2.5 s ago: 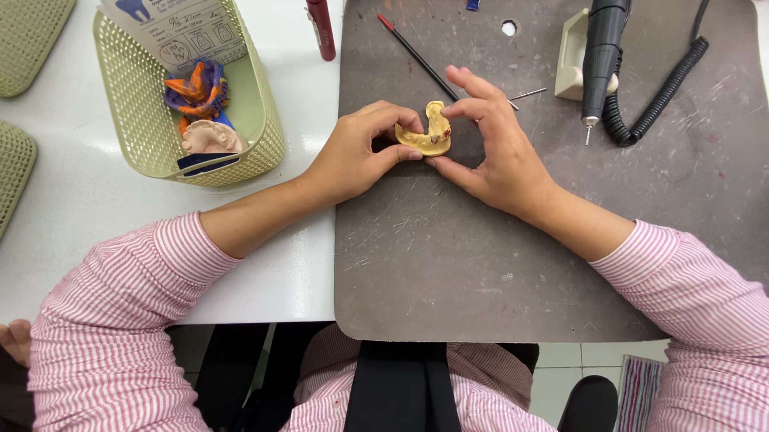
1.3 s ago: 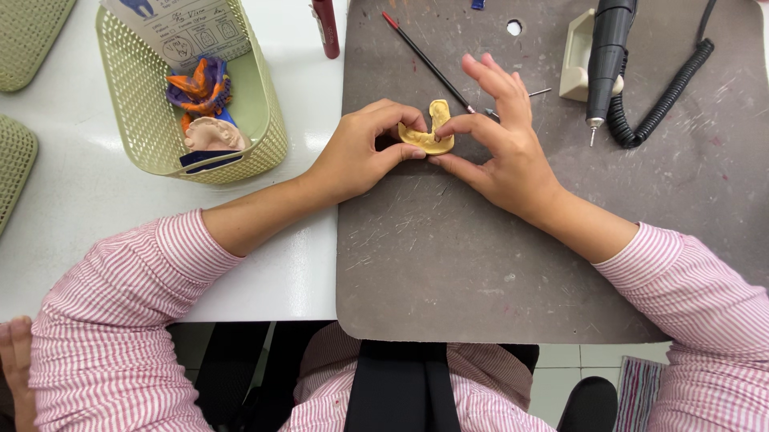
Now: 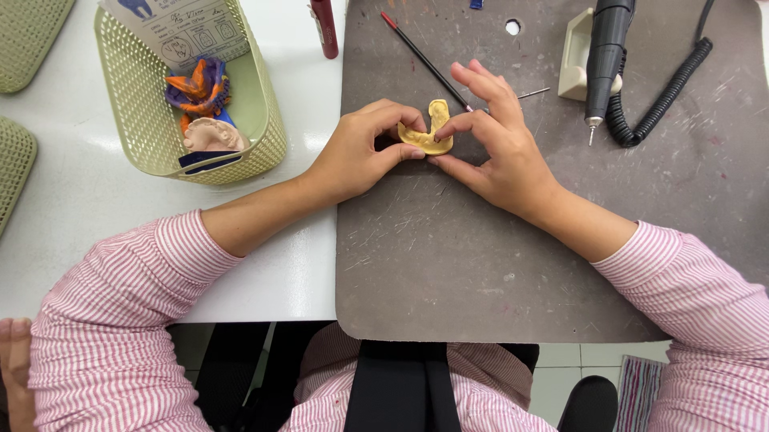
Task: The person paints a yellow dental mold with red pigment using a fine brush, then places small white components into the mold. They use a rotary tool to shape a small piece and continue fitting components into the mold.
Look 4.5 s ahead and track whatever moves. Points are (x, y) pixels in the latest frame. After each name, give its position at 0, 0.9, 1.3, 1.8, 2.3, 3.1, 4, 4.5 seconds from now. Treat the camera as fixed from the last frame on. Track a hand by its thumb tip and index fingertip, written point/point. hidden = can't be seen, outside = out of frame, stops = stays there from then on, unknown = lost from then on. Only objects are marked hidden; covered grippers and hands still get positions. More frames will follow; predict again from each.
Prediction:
yellow dental mold: (431, 139) (432, 138) (433, 139) (432, 141) (446, 168) (445, 182) stops
tiny beige dental piece: hidden hidden hidden hidden (410, 111) hidden (430, 153) hidden
left hand: (420, 153)/(421, 131) (420, 154)/(421, 132) (421, 154)/(422, 131) (420, 155)/(421, 132) (424, 184)/(433, 161) (415, 119)/(411, 113) (434, 165)/(444, 134) (434, 171)/(441, 151)
right hand: (437, 160)/(446, 133) (437, 160)/(450, 122) (436, 161)/(448, 129) (435, 162)/(447, 128) (454, 141)/(479, 91) (476, 117)/(478, 114) (446, 161)/(459, 107) (451, 160)/(463, 103)

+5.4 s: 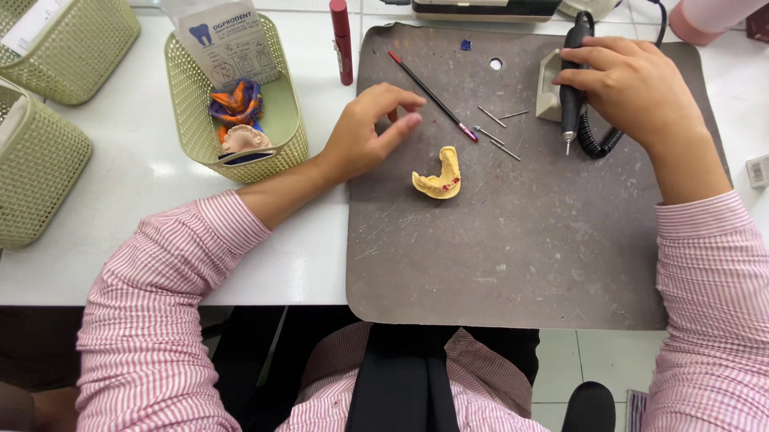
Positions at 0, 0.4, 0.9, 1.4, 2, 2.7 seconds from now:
black rotary handpiece with coiled cord: (574, 79) (768, 86) (649, 241) (598, 264) (591, 233) (581, 252)
thin metal bur: (567, 149) (625, 152) (741, 158) (710, 157) (672, 154) (549, 140)
left hand: (419, 132)/(419, 111) (431, 201)/(441, 154) (596, 313)/(606, 263) (580, 314)/(568, 312) (585, 289)/(560, 291) (577, 312)/(549, 314)
right hand: (586, 84)/(569, 77) (728, 108)/(754, 67) (597, 259)/(637, 233) (569, 250)/(561, 250) (657, 197)/(632, 181) (559, 138)/(569, 118)

